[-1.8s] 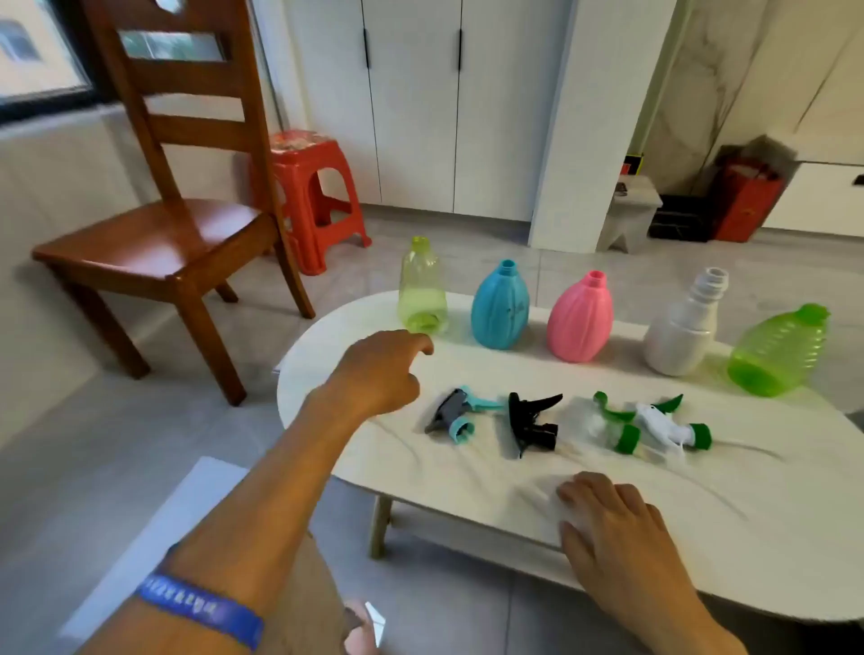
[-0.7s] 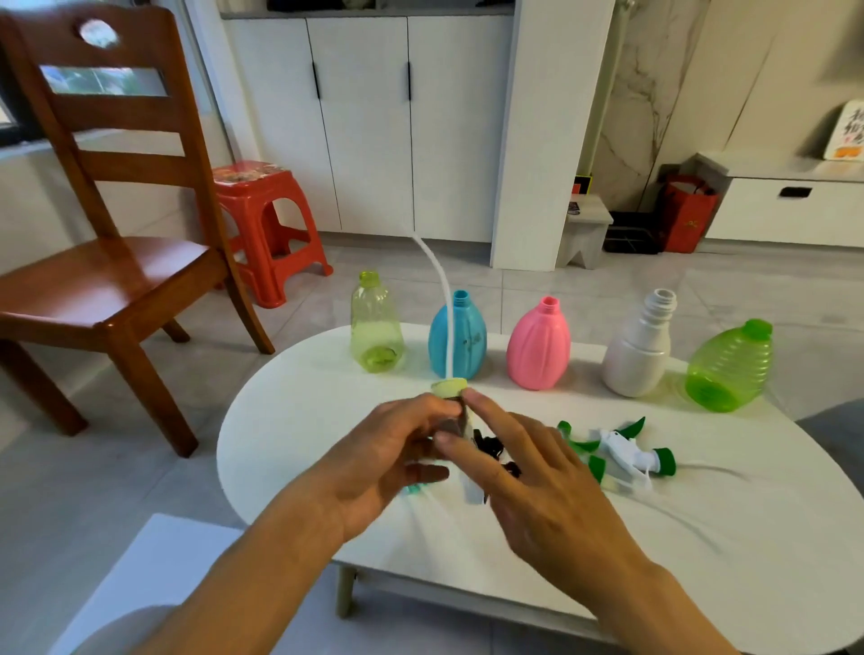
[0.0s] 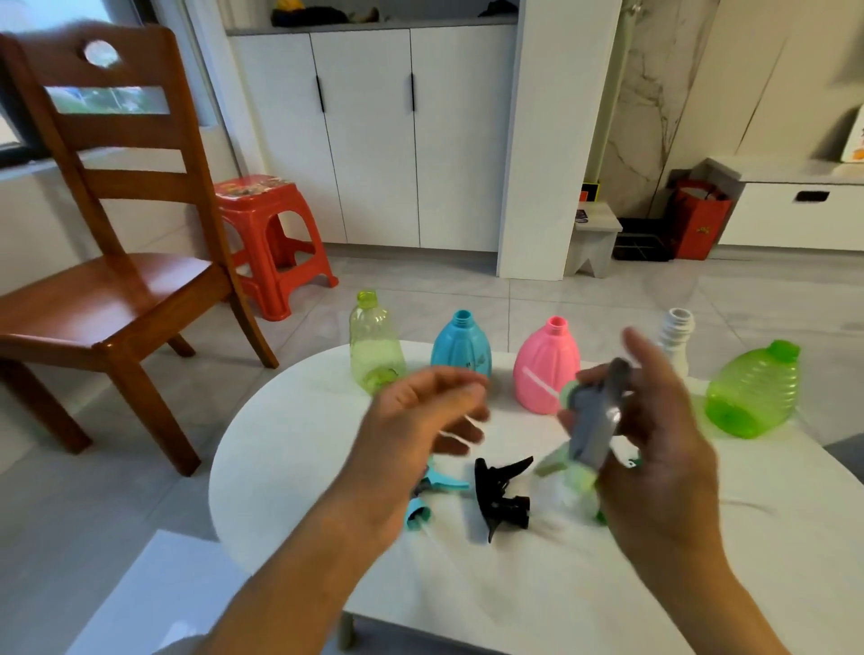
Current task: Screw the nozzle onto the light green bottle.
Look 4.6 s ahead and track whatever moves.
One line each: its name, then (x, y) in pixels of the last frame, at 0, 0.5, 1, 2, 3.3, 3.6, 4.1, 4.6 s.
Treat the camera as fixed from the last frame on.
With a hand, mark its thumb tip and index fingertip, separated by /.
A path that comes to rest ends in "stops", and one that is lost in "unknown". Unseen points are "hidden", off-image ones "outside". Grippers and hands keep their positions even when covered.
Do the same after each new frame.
light green translucent bottle: (375, 343) (375, 343) (397, 330) (514, 424) (496, 450) (500, 452) (494, 465) (496, 460)
gray and light green spray nozzle: (597, 421) (716, 381) (716, 386) (668, 406) (624, 475) (637, 459) (620, 482) (625, 476)
left hand: (479, 394)/(487, 385) (400, 351)/(338, 318) (420, 348)/(380, 301) (515, 474)/(505, 381) (481, 493)/(491, 402) (498, 500)/(501, 403) (476, 516)/(490, 418) (474, 508)/(489, 413)
right hand: (565, 419)/(609, 338) (688, 377)/(672, 370) (675, 384)/(687, 356) (597, 421)/(641, 374) (577, 479)/(569, 424) (576, 475)/(583, 435) (562, 489)/(573, 456) (564, 476)/(574, 424)

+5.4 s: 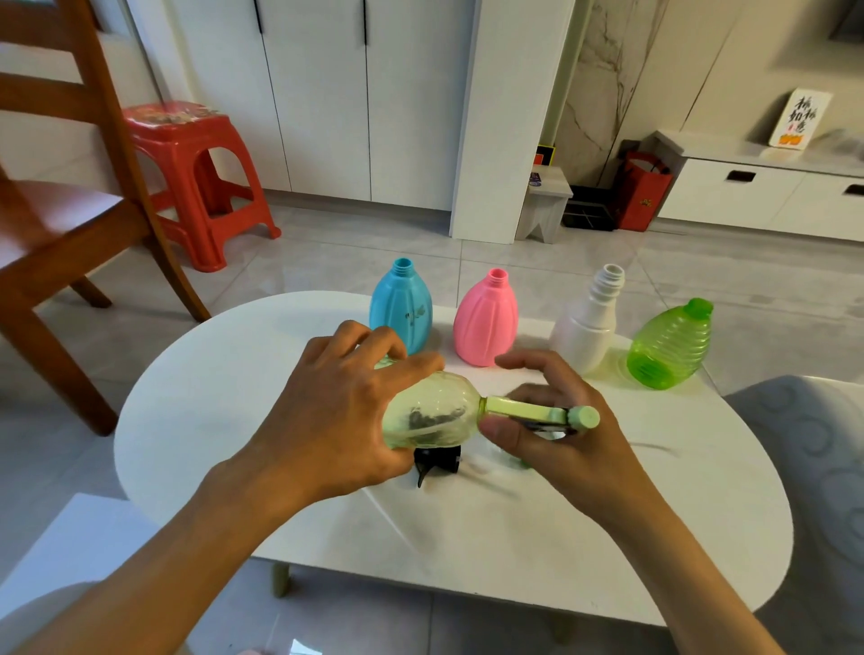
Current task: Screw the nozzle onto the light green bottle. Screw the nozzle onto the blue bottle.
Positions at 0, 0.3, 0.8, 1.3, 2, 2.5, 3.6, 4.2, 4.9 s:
light green translucent bottle: (429, 411) (446, 410) (486, 511) (476, 489) (521, 509) (521, 490) (259, 343) (260, 343) (258, 337)
gray and light green spray nozzle: (547, 416) (555, 373) (596, 331) (578, 324) (628, 343) (630, 346) (221, 246) (243, 246) (237, 243)
gray and blue spray nozzle: hidden hidden (341, 436) (341, 436) (341, 436) (341, 436) (341, 436) (341, 436) (400, 370)
left hand: (418, 455)/(432, 364) (453, 460)/(444, 366) (530, 501)/(538, 476) (536, 481)/(521, 428) (554, 560)/(560, 469) (551, 546)/(525, 468) (281, 348)/(232, 300) (285, 363)/(240, 306) (346, 330)/(334, 316)
right hand: (482, 425)/(496, 366) (505, 404)/(534, 352) (570, 371)/(524, 344) (550, 362)/(525, 345) (624, 343)/(605, 406) (561, 364)/(600, 420) (437, 409)/(437, 392) (381, 432)/(384, 418) (407, 378)/(413, 378)

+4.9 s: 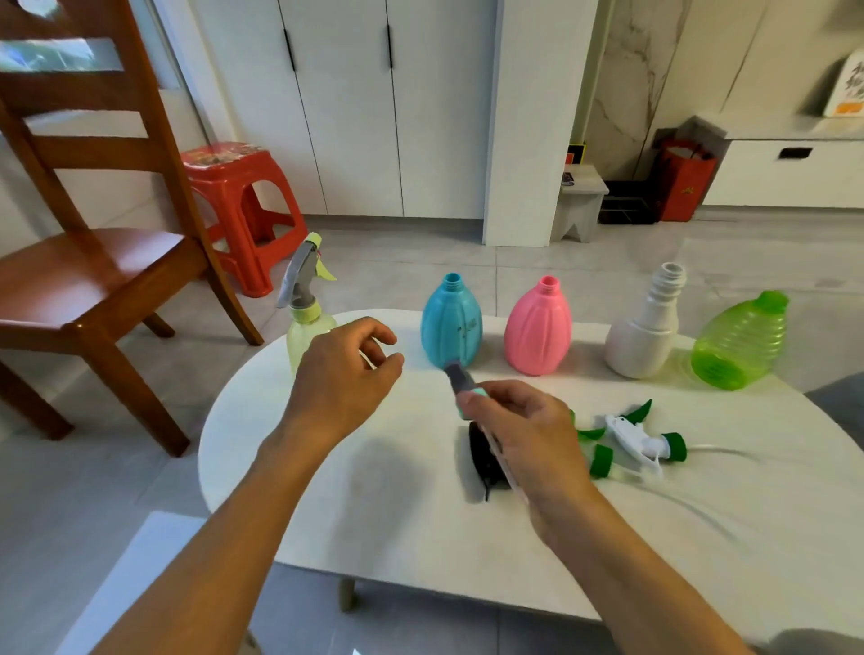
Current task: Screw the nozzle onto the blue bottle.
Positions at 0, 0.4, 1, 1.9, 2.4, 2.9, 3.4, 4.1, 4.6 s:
blue ribbed bottle: (451, 323) (451, 323) (455, 317) (448, 399) (462, 388) (472, 384) (513, 411) (518, 409) (523, 417)
gray and blue spray nozzle: (466, 385) (666, 332) (683, 320) (673, 340) (698, 330) (690, 343) (624, 366) (619, 356) (610, 368)
left hand: (405, 347)/(392, 335) (469, 349)/(423, 294) (481, 336)/(441, 289) (471, 452)/(452, 358) (471, 435)/(457, 341) (475, 431)/(467, 338) (520, 463)/(518, 359) (527, 466)/(526, 358) (536, 473)/(534, 365)
right hand: (472, 392)/(477, 392) (648, 371)/(640, 353) (662, 353)/(656, 325) (623, 368)/(642, 330) (647, 355)/(672, 313) (643, 367)/(662, 322) (577, 403)/(601, 324) (568, 399)/(590, 327) (563, 383)/(606, 330)

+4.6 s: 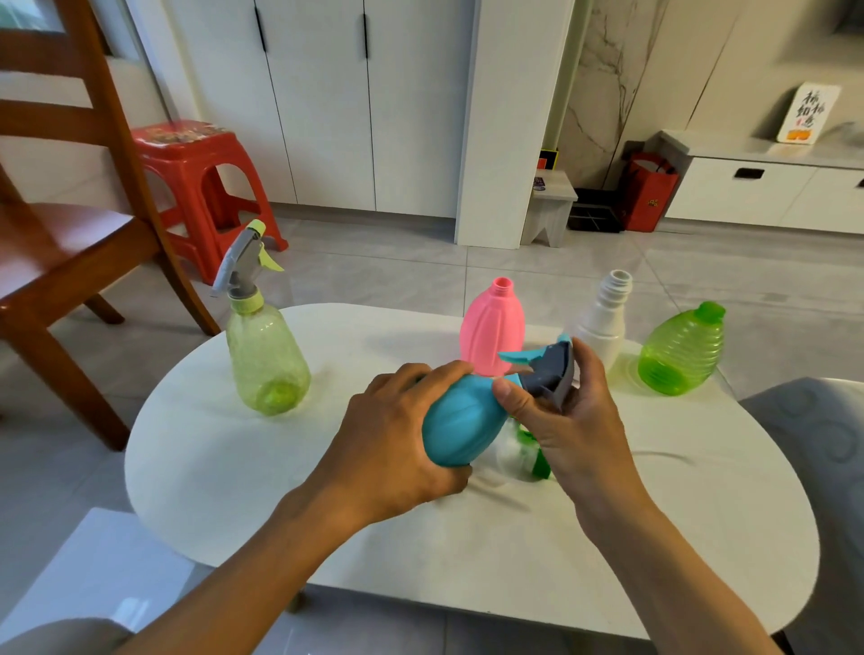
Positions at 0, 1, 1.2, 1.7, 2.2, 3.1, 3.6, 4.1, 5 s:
blue ribbed bottle: (462, 419) (443, 430) (442, 425) (441, 409) (434, 406) (463, 426) (466, 490) (475, 493) (494, 430)
gray and blue spray nozzle: (547, 371) (534, 440) (535, 448) (542, 385) (527, 401) (557, 392) (552, 335) (546, 339) (543, 333)
left hand: (473, 475)/(475, 366) (425, 475)/(456, 380) (418, 472)/(452, 382) (432, 456)/(453, 361) (423, 454)/(447, 361) (479, 494)/(486, 376) (487, 481)/(511, 424) (493, 513)/(517, 449) (532, 494)/(499, 370)
right hand: (499, 386)/(549, 334) (490, 426)/(491, 382) (485, 430)/(491, 395) (554, 362)/(483, 452) (507, 411)/(505, 368) (579, 354)/(530, 366) (542, 385)/(500, 364) (538, 392)/(500, 365) (504, 376)/(515, 353)

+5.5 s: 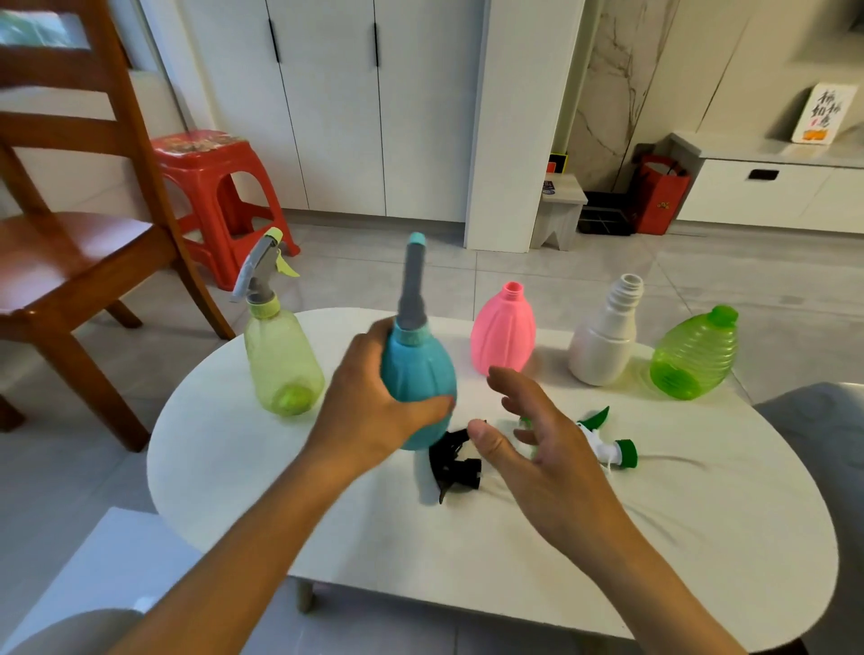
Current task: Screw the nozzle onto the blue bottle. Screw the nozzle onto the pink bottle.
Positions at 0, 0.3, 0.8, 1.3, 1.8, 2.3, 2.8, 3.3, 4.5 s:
blue ribbed bottle: (417, 382) (385, 387) (396, 379) (388, 366) stops
gray and blue spray nozzle: (412, 286) (380, 305) (394, 301) stops
pink ribbed bottle: (504, 331) (504, 331) (504, 331) (504, 331) (504, 331) (505, 323) (450, 346) (440, 363) (457, 403)
black spray nozzle: (452, 466) (452, 466) (452, 466) (452, 466) (452, 466) (452, 466) (452, 466) (490, 430) (651, 314)
left hand: (455, 403)/(412, 330) (414, 400)/(378, 337) (421, 395)/(385, 334) (424, 378)/(369, 313) (484, 387)/(452, 306) (481, 403)/(454, 319) (496, 415)/(430, 302) (477, 438)/(425, 309) (472, 470)/(444, 347)
right hand: (470, 420)/(483, 364) (502, 407)/(505, 374) (514, 404)/(513, 377) (534, 389)/(533, 366) (488, 324)/(552, 278) (480, 328)/(533, 286) (518, 403)/(512, 379) (488, 427)/(499, 396) (625, 351)/(654, 295)

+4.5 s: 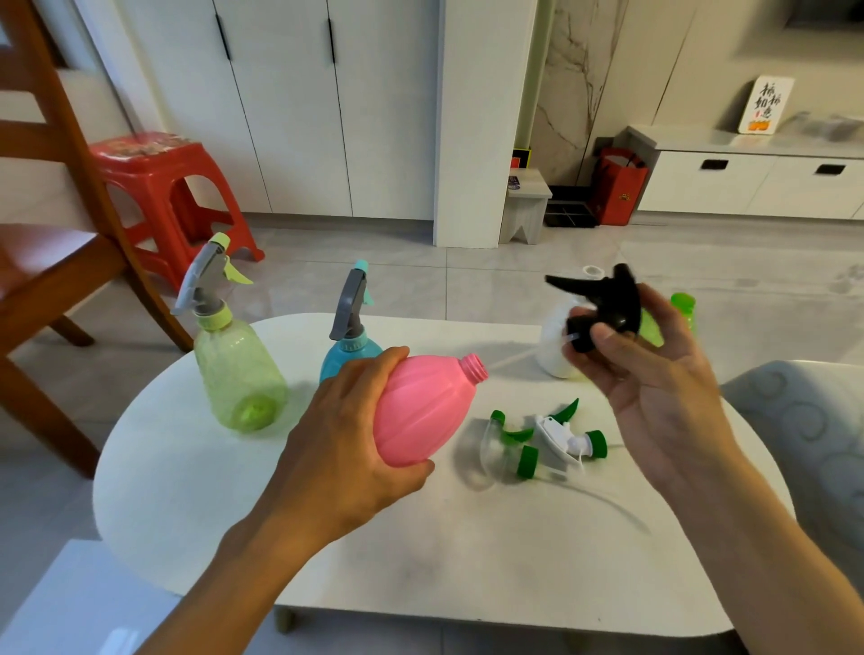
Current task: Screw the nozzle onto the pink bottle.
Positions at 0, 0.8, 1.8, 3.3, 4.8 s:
pink ribbed bottle: (423, 406) (438, 428) (434, 420) (484, 481) (481, 475)
black spray nozzle: (605, 307) (529, 366) (514, 380) (581, 406) (532, 324)
left hand: (441, 475)/(406, 350) (440, 495)/(434, 369) (435, 484)/(427, 361) (499, 555)/(487, 414) (498, 502)/(502, 416)
right hand: (587, 344)/(612, 286) (510, 425)/(509, 356) (502, 421)/(495, 346) (598, 375)/(529, 347) (536, 359)/(499, 358)

